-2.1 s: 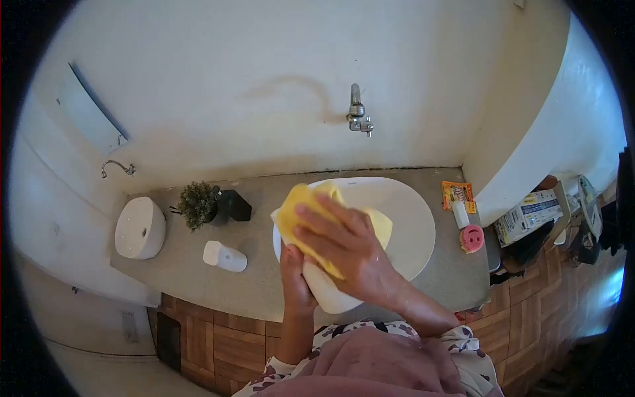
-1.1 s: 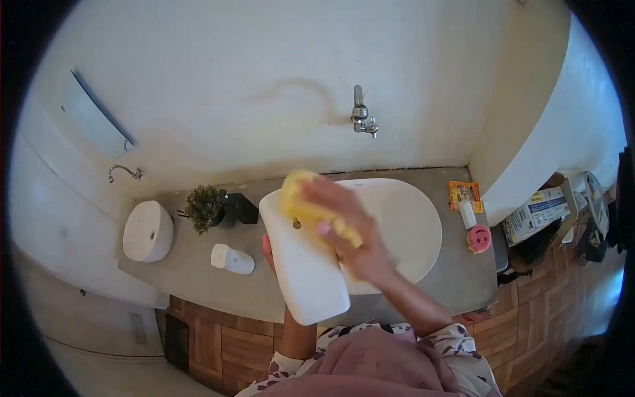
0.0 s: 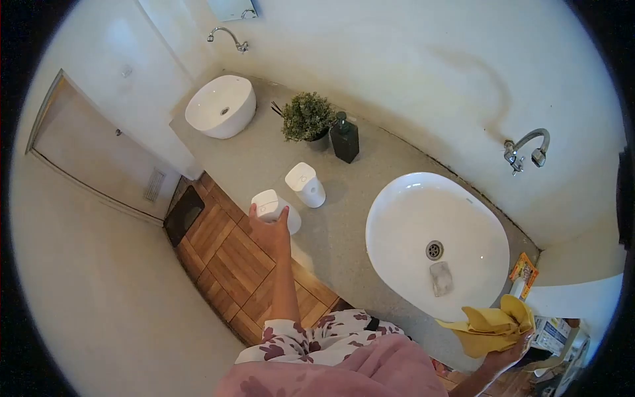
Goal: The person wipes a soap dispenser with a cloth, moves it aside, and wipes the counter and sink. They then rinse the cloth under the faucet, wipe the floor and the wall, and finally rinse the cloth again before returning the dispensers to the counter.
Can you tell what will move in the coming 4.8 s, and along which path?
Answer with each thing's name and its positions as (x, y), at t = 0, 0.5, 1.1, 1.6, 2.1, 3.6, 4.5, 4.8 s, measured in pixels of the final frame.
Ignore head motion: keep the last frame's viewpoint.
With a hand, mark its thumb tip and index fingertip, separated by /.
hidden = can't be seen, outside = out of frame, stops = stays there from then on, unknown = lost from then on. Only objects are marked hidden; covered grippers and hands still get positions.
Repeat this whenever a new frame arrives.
yellow cloth: (491, 326) (500, 321) (516, 338) (488, 337) (472, 328) stops
gray scrub pad: (440, 278) (440, 278) (440, 278) (446, 278) (455, 264) (439, 263) (462, 282) (528, 289)
left hand: (287, 209)/(253, 204) (300, 201)/(265, 196) (346, 219)/(321, 207) (440, 282)/(455, 274) (457, 269)/(450, 252) (446, 249)/(441, 254) (438, 284)/(437, 262) (431, 283)/(432, 270)
right hand: (530, 333)/(528, 316) (539, 328)/(534, 312) (550, 350)/(548, 340) (513, 339)/(509, 334) (469, 273)/(481, 256) (438, 274)/(440, 266) (471, 292)/(475, 287) (533, 299)/(536, 294)

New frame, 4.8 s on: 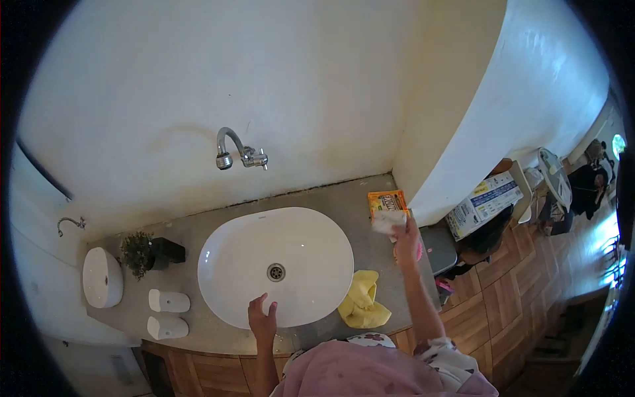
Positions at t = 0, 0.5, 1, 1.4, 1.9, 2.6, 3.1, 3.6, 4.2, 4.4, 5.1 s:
gray scrub pad: (388, 221) (389, 205) stops
left hand: (275, 304)/(266, 296) (275, 300)/(268, 296) (273, 291)/(272, 286) (217, 257)/(226, 254) (241, 224)/(248, 223) (265, 258)/(272, 256) (286, 231)/(291, 231) (259, 267)/(267, 263) (215, 278)/(221, 273) (216, 280)/(221, 276) (253, 275)/(261, 273)
right hand: (394, 227)/(397, 219) (387, 213)/(392, 201) (324, 221)/(324, 214) (259, 154)/(263, 155) (261, 167)/(257, 156) (277, 254)/(271, 260) (304, 232)/(297, 229) (275, 251)/(271, 257) (255, 296)/(258, 304) (258, 289)/(261, 291) (278, 259)/(276, 266)

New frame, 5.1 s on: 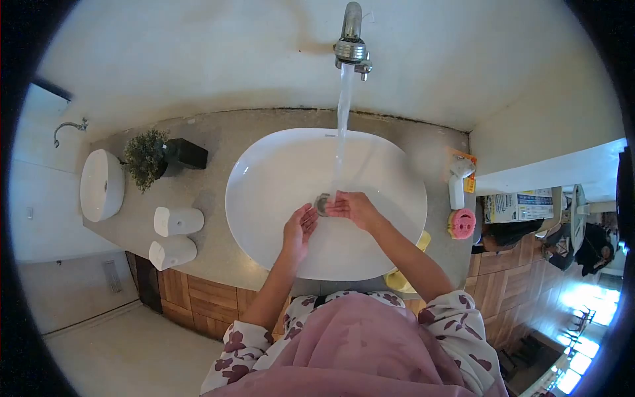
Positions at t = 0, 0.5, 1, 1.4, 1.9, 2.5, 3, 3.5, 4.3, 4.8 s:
left hand: (302, 207)/(310, 204) (366, 206)/(369, 209) (321, 206)/(329, 206) (315, 183)/(325, 186) (311, 188)/(297, 171) (314, 254)/(323, 230) (317, 157)/(292, 139) (365, 184)/(366, 159) (308, 261)/(296, 238) (387, 249)/(396, 223)
right hand: (336, 193)/(330, 200) (391, 208)/(393, 211) (332, 202)/(327, 205) (335, 183)/(329, 180) (351, 220)/(347, 216) (397, 98)/(394, 91) (408, 107)/(407, 99) (409, 119)/(410, 115) (427, 159)/(426, 154) (435, 161)/(434, 155)

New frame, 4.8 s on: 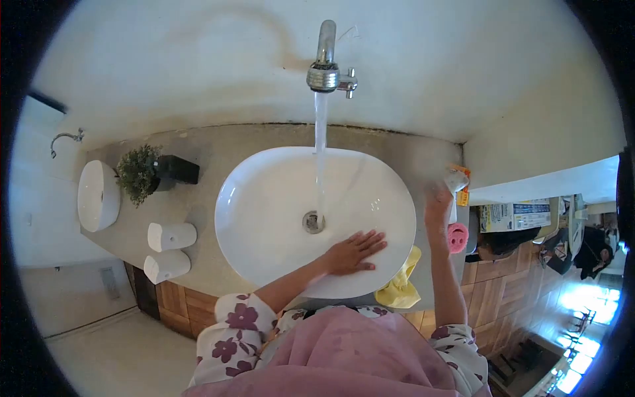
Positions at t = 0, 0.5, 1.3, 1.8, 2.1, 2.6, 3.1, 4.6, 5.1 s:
left hand: (375, 267)/(384, 241) (393, 229)/(392, 203) (276, 259)/(284, 236) (297, 188)/(288, 163) (300, 191)/(296, 167) unknown
right hand: (423, 180)/(422, 174) (444, 200)/(442, 195) (380, 130)/(387, 113) (338, 84)/(343, 68) (349, 68)/(345, 77) (346, 65)/(344, 80) (348, 65)/(344, 78) (343, 73)/(346, 78) (404, 269)/(410, 266)

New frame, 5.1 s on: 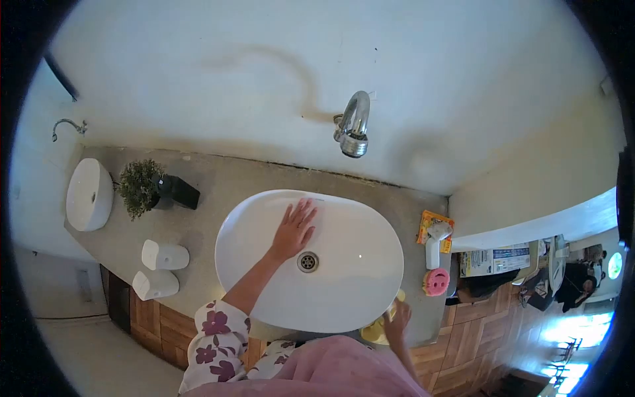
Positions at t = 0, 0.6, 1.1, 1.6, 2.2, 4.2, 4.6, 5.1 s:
yellow cloth: (382, 324) (346, 201) (205, 165) (252, 176) (385, 203) (240, 316) (243, 316) (345, 338)
left hand: (312, 228)/(315, 208) (299, 274)/(300, 251) (301, 275)/(295, 249) (296, 279)/(298, 251) (293, 278)/(302, 253) (283, 279)/(306, 254) unknown
right hand: (390, 308)/(395, 306) (372, 221)/(367, 203) (198, 176)/(191, 174) (262, 189)/(257, 191) (370, 224)/(367, 218) (213, 290)/(213, 282) (214, 313)/(212, 305) (350, 345)/(342, 341)

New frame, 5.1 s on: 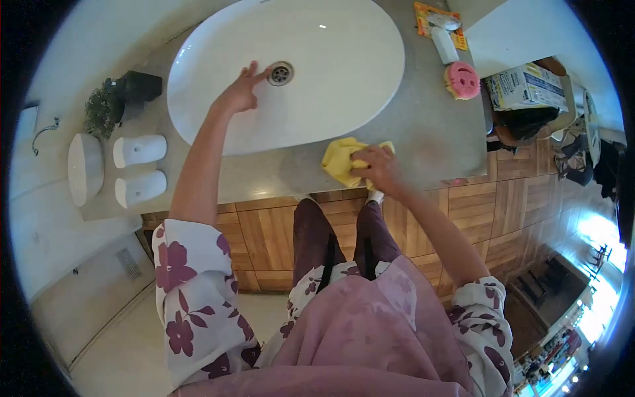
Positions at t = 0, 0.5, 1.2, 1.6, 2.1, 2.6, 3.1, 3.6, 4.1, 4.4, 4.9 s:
yellow cloth: (353, 161) (408, 126) (235, 188) (298, 185) (456, 186) (345, 227) (336, 221) (304, 183) (302, 184) (296, 210) (283, 214)
left hand: (251, 104)/(273, 68) (254, 111)/(256, 89) (261, 106)/(260, 92) (250, 96)/(249, 83) (281, 213)/(271, 206) (338, 219)/(338, 216) (324, 226)/(325, 224) (297, 192)/(291, 194) (308, 184)/(300, 189) (304, 202)/(299, 207) (286, 211)/(282, 214)
right hand: (367, 177)/(354, 173) (409, 145)/(406, 128) (211, 200)/(210, 192) (309, 200)/(297, 195) (460, 187)/(459, 176) (342, 223)/(340, 211) (341, 211)/(339, 208) (311, 173)/(305, 164) (295, 172)/(293, 163) (289, 210)/(287, 207) (270, 209)/(266, 207)

